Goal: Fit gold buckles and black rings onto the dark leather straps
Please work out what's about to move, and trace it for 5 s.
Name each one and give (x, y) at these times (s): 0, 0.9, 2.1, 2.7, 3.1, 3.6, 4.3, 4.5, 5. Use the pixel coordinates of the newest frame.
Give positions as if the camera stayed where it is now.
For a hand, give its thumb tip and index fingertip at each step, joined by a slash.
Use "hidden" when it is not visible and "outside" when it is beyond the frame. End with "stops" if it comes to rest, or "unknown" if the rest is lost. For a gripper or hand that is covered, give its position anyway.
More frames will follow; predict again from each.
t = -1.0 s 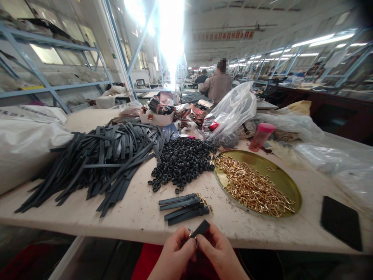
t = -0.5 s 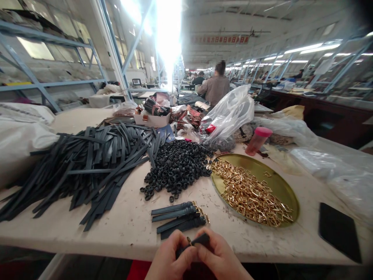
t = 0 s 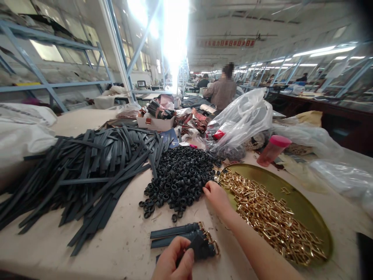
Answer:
dark leather strap with gold buckle: (193, 247) (188, 277) outside outside outside outside (176, 233) (172, 227) (172, 227)
small black ring: (205, 189) (201, 278) outside outside outside outside hidden hidden hidden
left hand: (195, 249)/(192, 256) outside outside outside outside outside (165, 222)/(167, 222) (125, 195)/(125, 193) (111, 221)/(106, 225)
right hand: (204, 187)/(207, 190) outside/(197, 276) outside/(201, 275) outside outside outside (189, 226)/(186, 224) (186, 232)/(186, 221) (189, 246)/(184, 232)

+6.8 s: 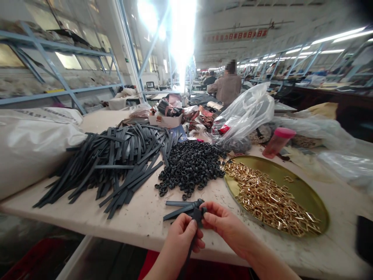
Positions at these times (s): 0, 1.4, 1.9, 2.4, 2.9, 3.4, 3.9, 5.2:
dark leather strap: (194, 230) hidden (200, 213) (195, 231) (191, 229) (193, 241) (193, 243) (197, 237)
gold buckle: hidden hidden (216, 218) (206, 233) (203, 234) (204, 232) (205, 238) (208, 246)
right hand: (205, 214)/(201, 211) (236, 179)/(239, 179) (220, 216)/(216, 220) (204, 241)/(197, 234) (207, 243)/(200, 233) (205, 237)/(202, 242) (205, 246)/(202, 255) (207, 261)/(214, 268)

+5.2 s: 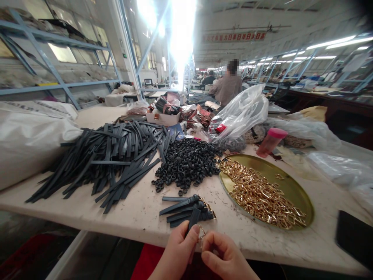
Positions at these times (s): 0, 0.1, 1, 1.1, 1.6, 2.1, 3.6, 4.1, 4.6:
dark leather strap: (192, 229) (193, 228) (195, 237) (195, 235) (198, 237) (198, 236) (201, 240) (202, 242) (197, 239)
gold buckle: (202, 237) (201, 236) (204, 245) (203, 245) (207, 240) (204, 230) (194, 240) (194, 239) (193, 235)
left hand: (200, 226)/(195, 238) (201, 229)/(198, 242) (202, 240)/(203, 250) (202, 239)/(203, 248) (198, 238)/(203, 250) (198, 238)/(200, 252) (203, 243)/(197, 254) (202, 242)/(193, 254) (200, 243)/(193, 240)
right hand: (201, 251)/(207, 257) (202, 249)/(205, 246) (201, 262)/(197, 230) (202, 256)/(200, 227) (206, 238)/(204, 231) (206, 227)/(204, 227) (200, 246)/(199, 238) (201, 248)/(201, 245) (196, 247)/(197, 250)

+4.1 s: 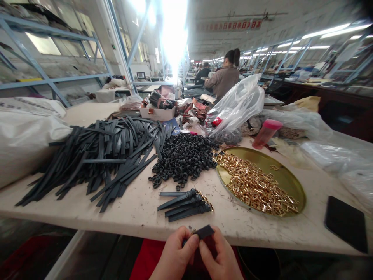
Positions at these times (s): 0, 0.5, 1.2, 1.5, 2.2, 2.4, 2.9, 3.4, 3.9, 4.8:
dark leather strap: (199, 235) (195, 233) (182, 198) (187, 205) (192, 229) (189, 226) (191, 223) (194, 238) (201, 248) (203, 255)
gold buckle: (192, 233) (190, 229) hidden hidden hidden hidden (189, 220) (201, 232) (213, 236) hidden
small black ring: hidden hidden (193, 180) (198, 202) (199, 223) (195, 220) (195, 221) (198, 240) (199, 248) (200, 256)
left hand: (200, 235)/(191, 247) (197, 236)/(191, 233) (183, 199)/(183, 208) (190, 207)/(192, 212) (196, 231)/(198, 243) (195, 223)/(197, 236) (192, 225)/(193, 215) (193, 238)/(191, 237) (205, 261)/(205, 251) (205, 254)/(203, 259)
right hand: (199, 240)/(199, 238) (193, 241)/(195, 243) (194, 182)/(195, 184) (193, 206)/(200, 205) (201, 220)/(200, 219) (197, 222)/(196, 222) (205, 210)/(197, 221) (202, 240)/(204, 241) (203, 235)/(202, 232) (206, 254)/(206, 256)

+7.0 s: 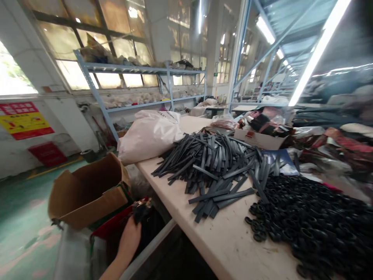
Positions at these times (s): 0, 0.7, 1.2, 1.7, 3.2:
dark leather strap: hidden hidden (246, 194) outside outside
small black ring: hidden hidden (311, 263) hidden outside
left hand: (141, 220)/(146, 219) (217, 189)/(216, 189) (249, 197)/(244, 198) outside outside

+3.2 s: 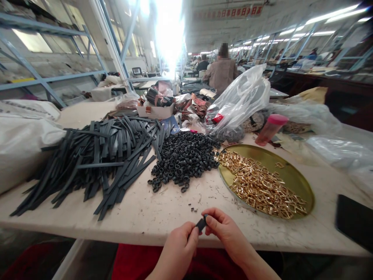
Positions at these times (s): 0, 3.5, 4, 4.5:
gold buckle: hidden hidden (245, 162) (212, 204)
right hand: (205, 218)/(202, 217) (258, 152)/(256, 154) (247, 163)/(243, 165) (214, 200)/(209, 194)

